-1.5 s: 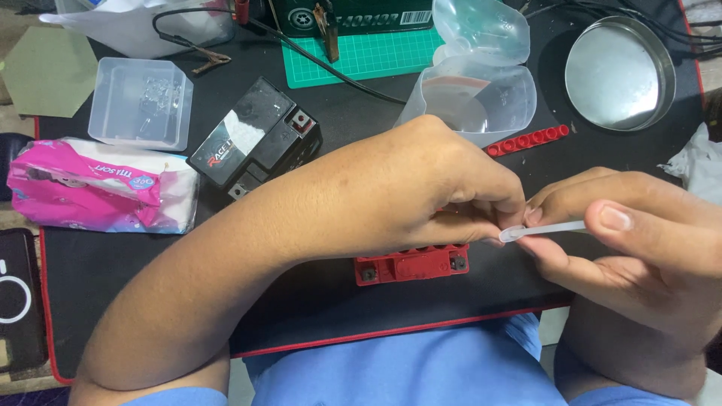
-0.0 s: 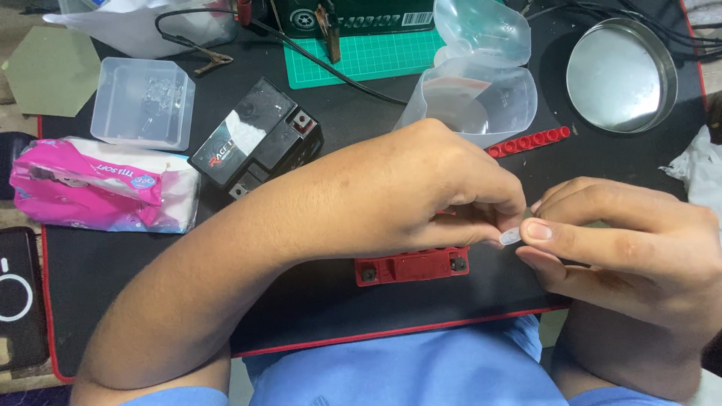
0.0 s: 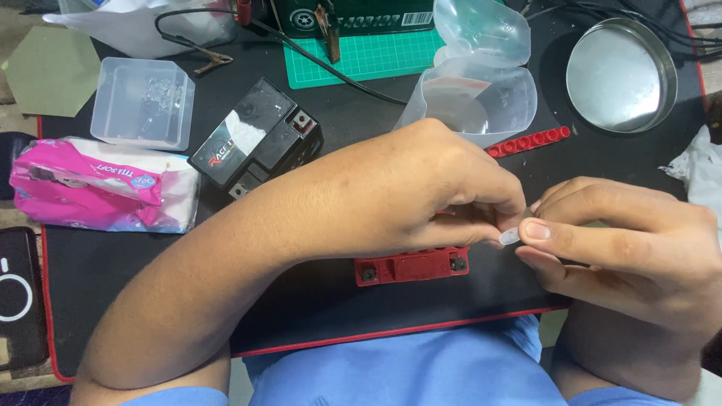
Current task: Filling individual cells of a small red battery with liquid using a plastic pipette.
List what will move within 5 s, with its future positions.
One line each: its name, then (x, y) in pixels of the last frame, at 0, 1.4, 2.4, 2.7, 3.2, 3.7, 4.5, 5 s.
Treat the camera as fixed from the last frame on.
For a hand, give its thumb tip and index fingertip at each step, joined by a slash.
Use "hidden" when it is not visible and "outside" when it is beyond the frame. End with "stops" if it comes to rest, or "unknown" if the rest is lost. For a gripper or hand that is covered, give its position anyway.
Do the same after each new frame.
clear plastic syringe-style pipette: (510, 236) (664, 35) (482, 60) (479, 56) (491, 47) (492, 47) (496, 46) (492, 51)
left hand: (503, 240)/(499, 241) (529, 73)/(478, 61) (476, 68)/(480, 20) (469, 67)/(471, 36) (482, 66)/(476, 41) (477, 66)/(458, 54) (472, 67)/(458, 56) (470, 69)/(453, 60)

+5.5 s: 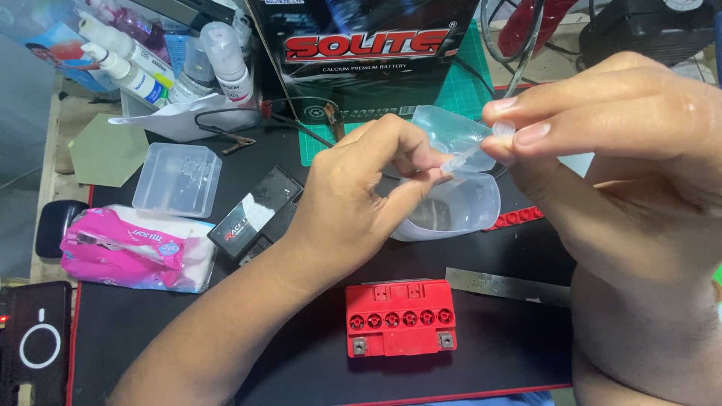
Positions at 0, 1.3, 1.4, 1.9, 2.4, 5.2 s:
clear plastic syringe-style pipette: (456, 164) (454, 165) (454, 165) (455, 165) (457, 161) (453, 340)
left hand: (440, 174)/(420, 173) (440, 174)/(417, 172) (440, 174)/(418, 172) (438, 174)/(418, 173) (443, 174)/(424, 170) (437, 344)/(453, 338)
right hand: (526, 166)/(532, 168) (568, 174)/(571, 171) (572, 174)/(574, 170) (587, 178)/(587, 173) (606, 174)/(603, 168) unknown

